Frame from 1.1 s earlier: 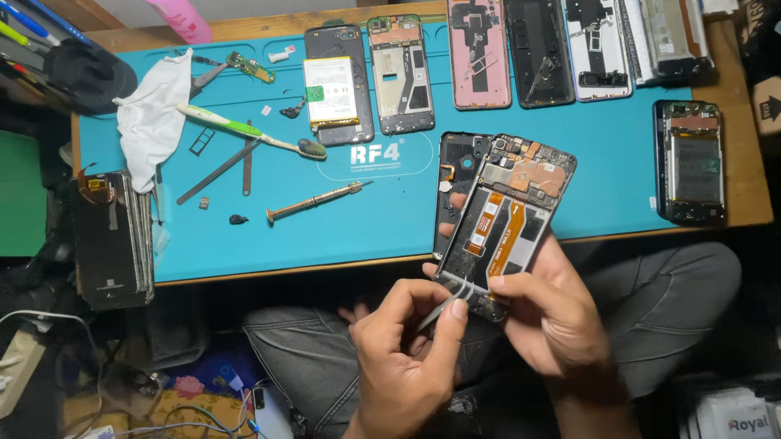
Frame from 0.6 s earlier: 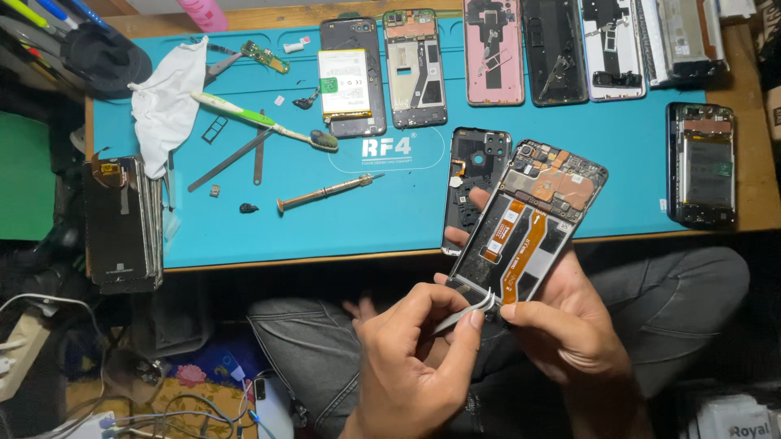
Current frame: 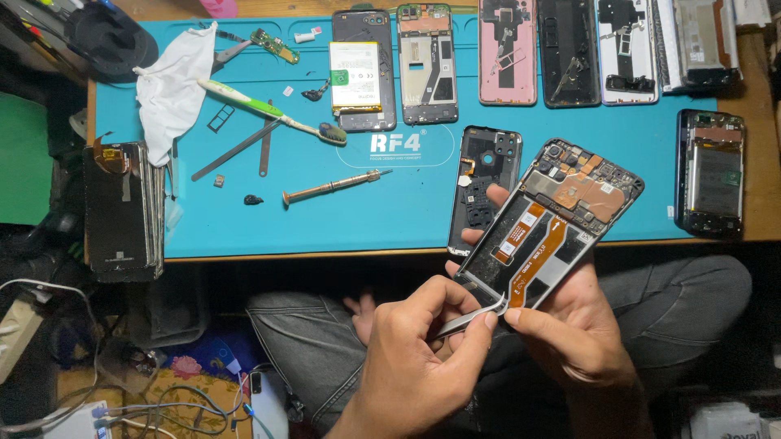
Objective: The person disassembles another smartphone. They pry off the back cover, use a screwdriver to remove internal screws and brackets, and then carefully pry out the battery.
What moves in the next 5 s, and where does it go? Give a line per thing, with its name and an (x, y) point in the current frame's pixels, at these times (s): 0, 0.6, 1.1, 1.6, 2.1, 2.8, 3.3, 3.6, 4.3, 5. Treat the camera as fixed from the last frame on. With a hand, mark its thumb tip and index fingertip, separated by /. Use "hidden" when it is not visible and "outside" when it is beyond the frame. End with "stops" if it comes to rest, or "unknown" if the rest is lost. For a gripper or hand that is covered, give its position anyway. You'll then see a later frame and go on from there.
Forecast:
opened smartphone with orange flex cable: (545, 234) (557, 238) (560, 238) (571, 243) (562, 244) (568, 247) (581, 248) (575, 248) (572, 247) (563, 239)
curved metal tweezers: (469, 320) (469, 326) (474, 328) (479, 334) (481, 334) (479, 336) (482, 331) (484, 332) (488, 331) (478, 322)
left hand: (492, 316)/(478, 324) (494, 323)/(476, 339) (495, 324)/(478, 339) (497, 334)/(479, 351) (493, 331)/(484, 337) (501, 335)/(483, 348) (501, 329)/(484, 342) (498, 328)/(486, 332) (509, 330)/(488, 342) (503, 318)/(487, 327)
right hand: (509, 308)/(516, 201) (509, 321)/(510, 214) (513, 322)/(517, 215) (519, 331)/(521, 224) (518, 325)/(524, 220) (526, 334)/(526, 226) (519, 326)/(544, 221) (521, 324)/(549, 217) (529, 331)/(539, 217) (526, 317)/(536, 210)

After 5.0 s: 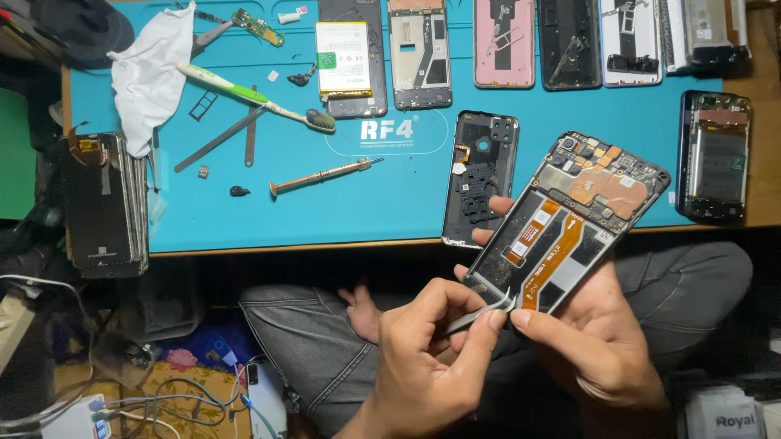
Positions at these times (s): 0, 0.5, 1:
opened smartphone with orange flex cable: (563, 230) (568, 231) (608, 225)
curved metal tweezers: (473, 317) (471, 317) (362, 276)
left hand: (499, 313)/(483, 323) (499, 313)/(481, 324) (401, 265)/(394, 278)
right hand: (522, 313)/(534, 200) (517, 315)/(541, 202) (551, 295)/(587, 187)

